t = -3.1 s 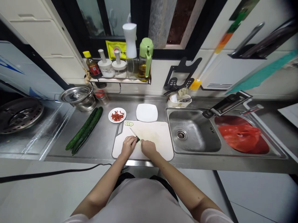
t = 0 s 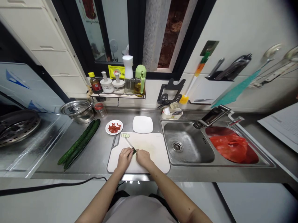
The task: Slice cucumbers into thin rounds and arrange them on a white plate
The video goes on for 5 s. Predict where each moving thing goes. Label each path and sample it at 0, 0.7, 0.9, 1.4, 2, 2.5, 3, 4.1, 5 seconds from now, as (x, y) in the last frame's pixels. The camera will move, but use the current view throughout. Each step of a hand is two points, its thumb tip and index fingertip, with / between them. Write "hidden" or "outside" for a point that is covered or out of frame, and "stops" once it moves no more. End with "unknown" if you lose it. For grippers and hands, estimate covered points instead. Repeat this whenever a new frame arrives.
kitchen knife with black handle: (134, 149) (141, 157) (141, 158) (145, 157) (147, 155) (149, 155) (150, 153) stops
thin cucumber slice: hidden hidden hidden hidden (138, 149) (139, 149) (137, 142) (130, 136) (130, 135)
left hand: (133, 152)/(134, 150) (132, 151)/(134, 150) (132, 151)/(134, 150) (131, 151)/(132, 149) (134, 147)/(134, 145) (139, 149)/(139, 146) (135, 143)/(135, 143) (128, 137)/(129, 135) (128, 136)/(129, 136)
right hand: (139, 153)/(137, 153) (144, 161)/(143, 161) (145, 162)/(144, 162) (150, 162)/(148, 161) (151, 157)/(148, 153) (153, 157)/(150, 151) (154, 157)/(152, 150) stops

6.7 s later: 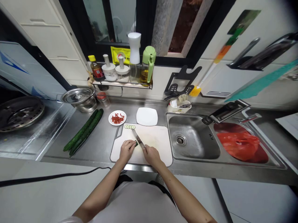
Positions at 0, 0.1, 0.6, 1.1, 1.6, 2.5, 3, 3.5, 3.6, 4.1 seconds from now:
kitchen knife with black handle: (141, 143) (141, 143) (140, 143) (141, 145) (146, 153) (144, 151) (141, 148) (139, 145) (140, 145) (137, 142)
right hand: (144, 148)/(145, 149) (144, 148)/(144, 149) (143, 149)/(143, 149) (144, 150)/(144, 150) (149, 157)/(148, 157) (148, 155)/(147, 155) (145, 152)/(144, 152) (143, 150)/(142, 150) (143, 149)/(142, 150) (142, 148)/(140, 148)

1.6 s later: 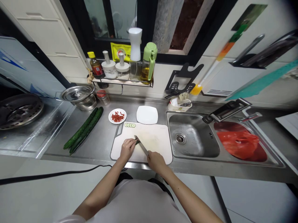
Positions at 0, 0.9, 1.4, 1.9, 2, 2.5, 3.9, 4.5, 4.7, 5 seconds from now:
kitchen knife with black handle: (146, 151) (144, 149) (141, 146) (140, 143) (140, 143) (138, 141) (137, 141) (142, 148) (140, 144) (137, 140)
right hand: (149, 155)/(148, 156) (148, 153)/(147, 153) (146, 151)/(144, 151) (143, 148)/(143, 149) (143, 148)/(142, 148) (142, 146)/(140, 146) (142, 147)/(141, 147) (146, 153)/(145, 153) (144, 149)/(143, 149) (142, 146)/(141, 146)

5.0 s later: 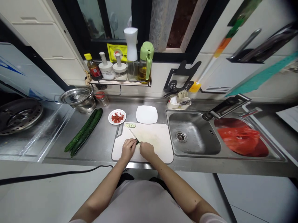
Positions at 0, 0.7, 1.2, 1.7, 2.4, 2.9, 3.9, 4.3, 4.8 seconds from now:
kitchen knife with black handle: (138, 141) (138, 141) (140, 143) (140, 145) (138, 141) (142, 146) (150, 143) (148, 145) (148, 146)
left hand: (135, 143)/(138, 141) (135, 143)/(138, 141) (135, 143)/(138, 141) (135, 143)/(138, 141) (135, 143)/(138, 141) (135, 143)/(137, 141) (134, 139)/(134, 137) (143, 140)/(142, 138) (144, 141)/(144, 139)
right hand: (142, 146)/(141, 146) (142, 146)/(141, 146) (144, 148)/(143, 149) (145, 150)/(144, 150) (142, 146)/(140, 145) (146, 151)/(145, 151) (154, 145)/(151, 142) stops

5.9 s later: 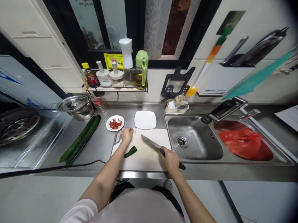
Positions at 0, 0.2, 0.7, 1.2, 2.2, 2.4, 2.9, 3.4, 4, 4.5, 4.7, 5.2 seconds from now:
kitchen knife with black handle: (158, 148) (158, 148) (158, 147) (158, 148) (156, 148) (154, 148) (149, 149) (145, 151) (140, 151) (140, 152) (140, 152) (146, 162)
left hand: (132, 130)/(133, 130) (133, 130)/(133, 130) (134, 132)/(133, 131) (135, 132)/(133, 130) (131, 137)/(129, 135) (131, 142)/(130, 141) (131, 150)/(131, 148) (133, 150)/(134, 147) stops
right hand: (162, 152)/(161, 149) (162, 153)/(162, 148) (161, 151)/(161, 148) (160, 151)/(161, 148) (159, 151)/(159, 148) (157, 151)/(157, 149) (152, 151)/(152, 149) (147, 154)/(148, 154) (144, 156)/(144, 156) (143, 157)/(143, 156) (144, 158)/(144, 158) (150, 165)/(149, 165)

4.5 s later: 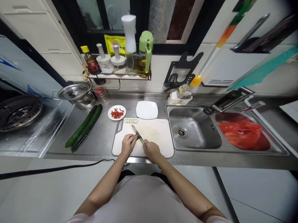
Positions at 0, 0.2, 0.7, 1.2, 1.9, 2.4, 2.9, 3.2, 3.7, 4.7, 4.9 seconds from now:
kitchen knife with black handle: (142, 139) (142, 140) (148, 148) (146, 145) (140, 139) (139, 137) (137, 134) (138, 135) (142, 141) (138, 137) (138, 136)
right hand: (145, 144)/(145, 144) (146, 145)/(145, 145) (152, 152)/(150, 152) (150, 149)/(148, 149) (144, 143)/(143, 143) (143, 141)/(141, 140) (142, 139)/(140, 139) (142, 140)/(141, 139) (146, 145)/(145, 145) (143, 141)/(141, 140) (142, 141)/(141, 140)

